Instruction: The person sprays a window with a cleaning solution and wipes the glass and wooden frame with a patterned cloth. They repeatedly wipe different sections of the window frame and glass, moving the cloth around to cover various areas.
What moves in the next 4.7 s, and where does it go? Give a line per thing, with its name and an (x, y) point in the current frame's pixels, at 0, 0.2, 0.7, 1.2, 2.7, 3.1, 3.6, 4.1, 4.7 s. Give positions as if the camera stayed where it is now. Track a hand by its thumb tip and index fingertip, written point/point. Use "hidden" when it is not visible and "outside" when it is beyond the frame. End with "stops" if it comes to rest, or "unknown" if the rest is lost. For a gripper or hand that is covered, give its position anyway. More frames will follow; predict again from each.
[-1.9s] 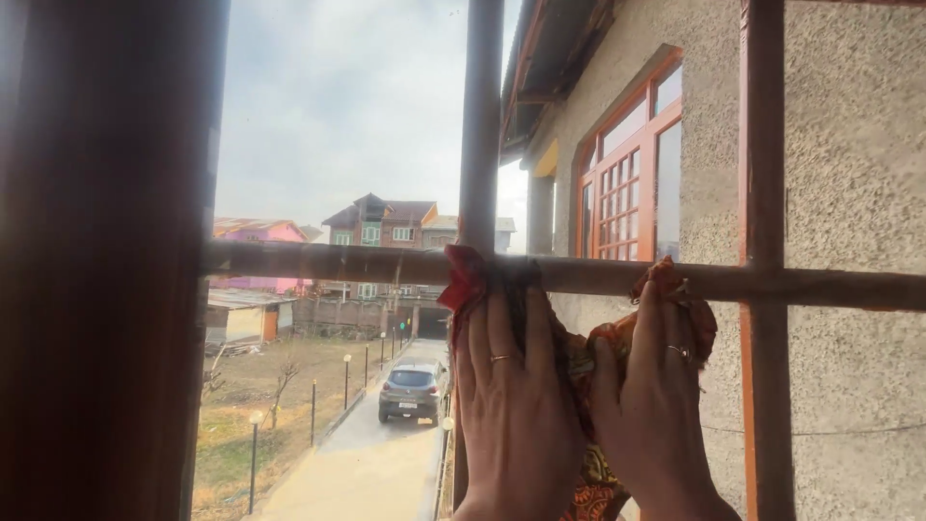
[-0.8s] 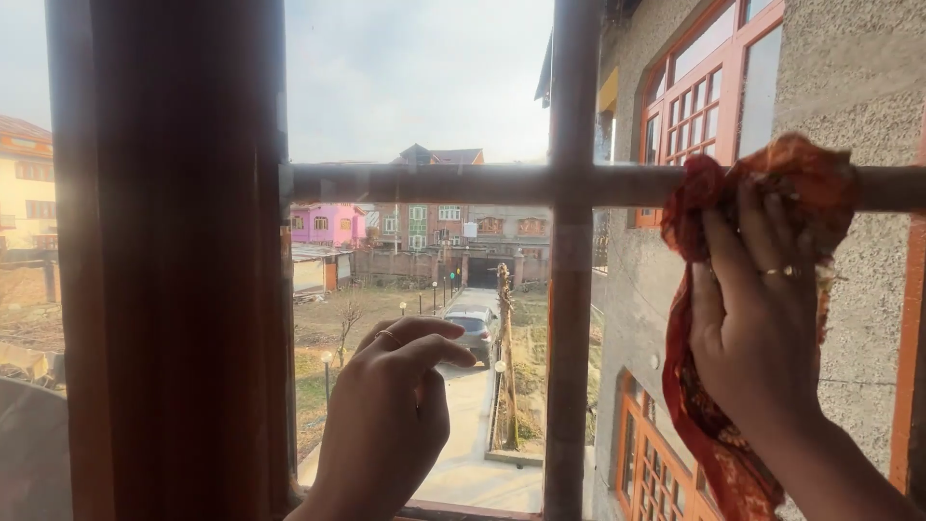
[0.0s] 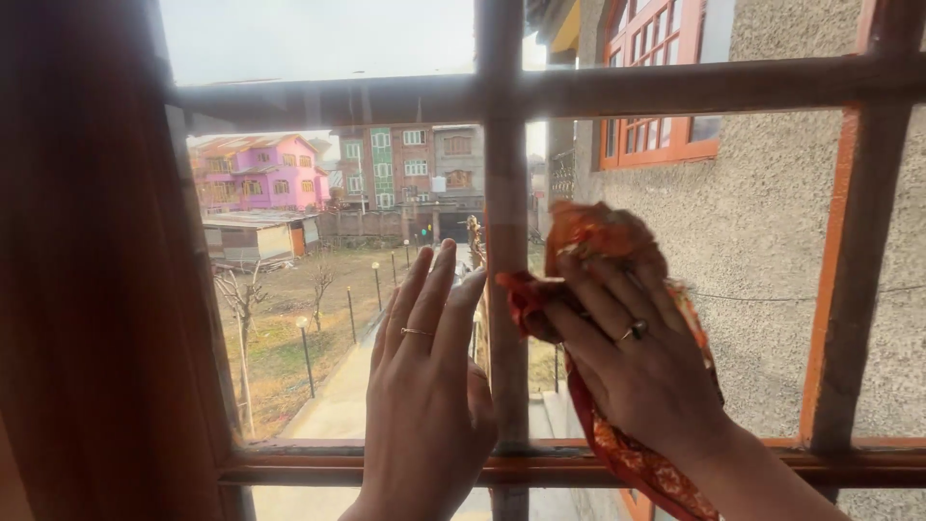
red and orange patterned cloth: (608, 297) (829, 240) (724, 307) outside (507, 361) (651, 196) (427, 392) (382, 173) (400, 378)
left hand: (454, 375)/(480, 275) (524, 386)/(559, 308) (559, 410)/(582, 310) (620, 388)/(657, 293) (411, 410)/(407, 298) (327, 433)/(311, 324) (276, 449)/(254, 329) (197, 462)/(176, 348) (203, 463)/(185, 349)
right hand: (570, 336)/(545, 296) (765, 275)/(760, 225) (653, 327)/(666, 270) outside (483, 416)/(454, 378) (616, 227)/(597, 177) (427, 428)/(373, 436) (353, 222)/(295, 185) (406, 396)/(362, 415)

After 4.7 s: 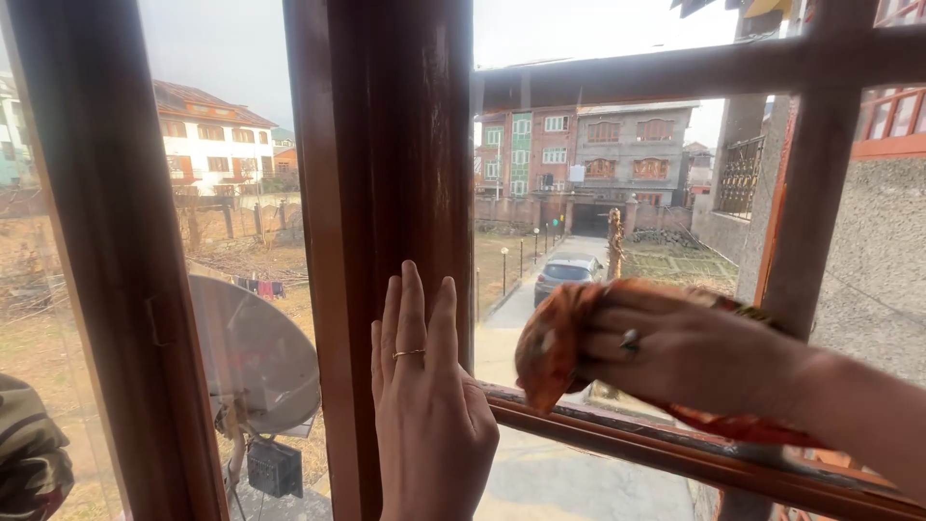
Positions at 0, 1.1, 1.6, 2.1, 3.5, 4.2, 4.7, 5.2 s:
red and orange patterned cloth: (600, 340) outside (697, 401) outside outside outside outside outside
left hand: (444, 372)/(446, 280) (553, 377)/(599, 279) (565, 349)/(573, 276) (674, 348)/(675, 269) (873, 367)/(922, 276) outside (905, 121)/outside outside
right hand: (603, 358)/(562, 366) outside/(887, 161) (652, 382)/(667, 343) outside outside outside outside outside

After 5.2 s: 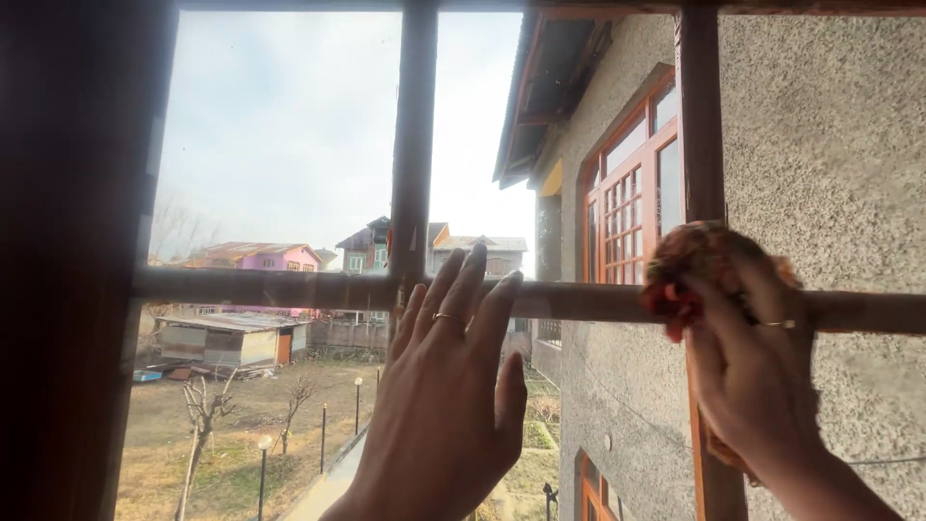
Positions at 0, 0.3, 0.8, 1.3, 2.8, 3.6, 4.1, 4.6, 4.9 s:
red and orange patterned cloth: (712, 289) (826, 162) (836, 131) (752, 56) (761, 408) (769, 455) outside (723, 498) (838, 291)
left hand: (516, 361)/(523, 280) (573, 331)/(575, 249) (630, 277)/(653, 168) (627, 263)/(660, 159) (682, 452)/(674, 355) (656, 488)/(650, 390) (700, 517)/(699, 411) (641, 499)/(642, 393) (576, 441)/(576, 343)
right hand: (695, 317)/(680, 273) (775, 165)/(758, 147) (797, 147)/(790, 106) (722, 68)/(717, 27) (736, 464)/(731, 392) (723, 477)/(711, 413) outside (715, 506)/(733, 434) (824, 289)/(843, 234)

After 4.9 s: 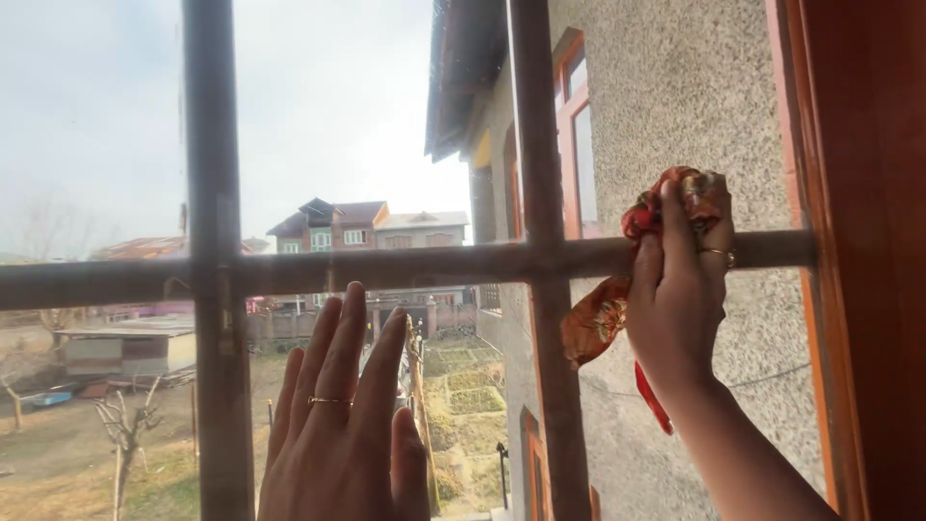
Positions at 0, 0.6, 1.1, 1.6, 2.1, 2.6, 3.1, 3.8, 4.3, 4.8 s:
red and orange patterned cloth: (666, 239) (623, 194) (376, 209) (534, 34) (436, 75) (180, 143) (298, 17) (165, 8) (52, 151) (11, 47)
left hand: (404, 419)/(399, 316) (357, 348)/(348, 232) (335, 293)/(317, 165) (268, 307)/(253, 183) (199, 318)/(191, 193) outside outside outside outside outside
right hand: (654, 238)/(668, 183) (621, 220)/(599, 162) (380, 244)/(328, 189) (496, 41)/outside (446, 90)/(399, 25) (212, 169)/(112, 132) (298, 45)/outside (176, 32)/outside (24, 125)/(8, 139) (5, 47)/outside

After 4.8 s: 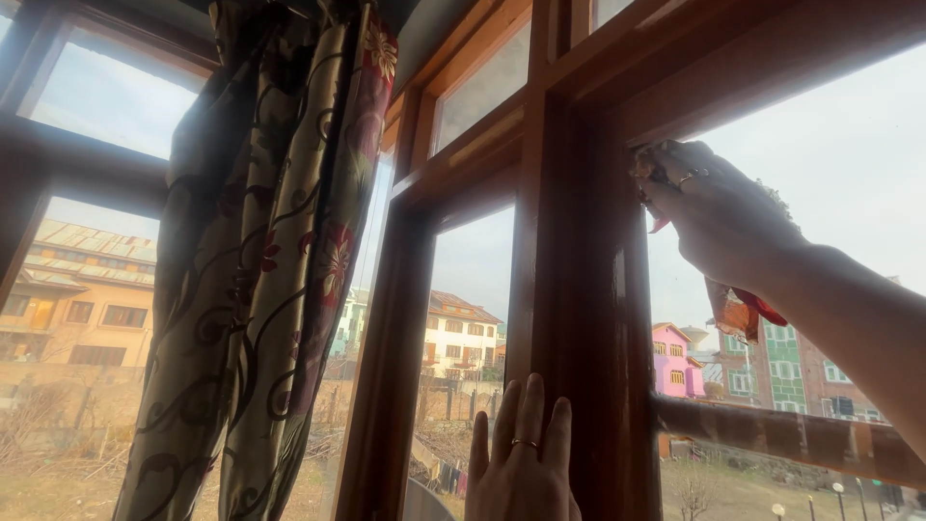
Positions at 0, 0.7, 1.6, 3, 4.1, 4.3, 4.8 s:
red and orange patterned cloth: (694, 210) (862, 516) outside hidden outside outside outside
left hand: (558, 452)/(566, 400) outside/(619, 468) (560, 497)/(603, 481) outside/(658, 476) outside outside outside
right hand: (691, 211)/(651, 201) outside/(770, 463) outside/(784, 507) unknown

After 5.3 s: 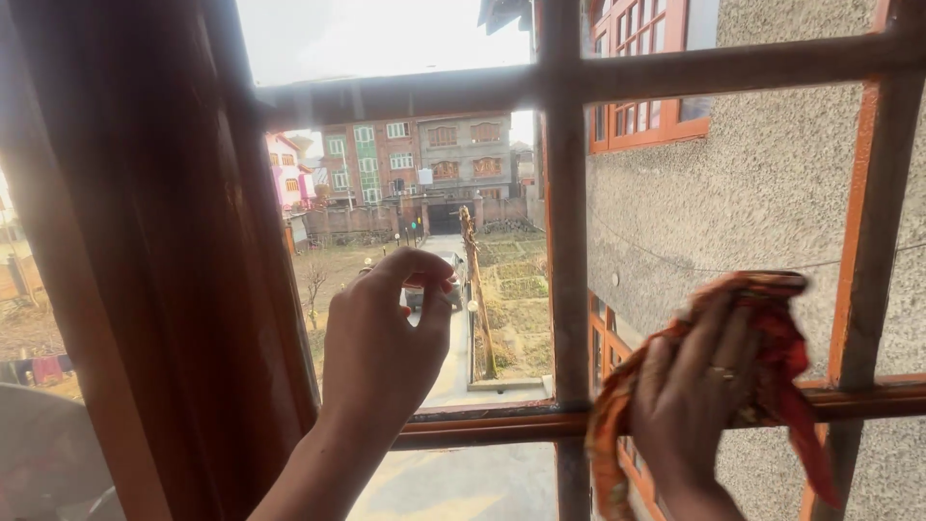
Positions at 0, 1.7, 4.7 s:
red and orange patterned cloth: (723, 355) (448, 252) (549, 117)
left hand: (437, 290)/(455, 284) (307, 275)/(309, 213) unknown
right hand: (658, 341)/(720, 296) (404, 235)/(377, 171) (501, 146)/(465, 83)

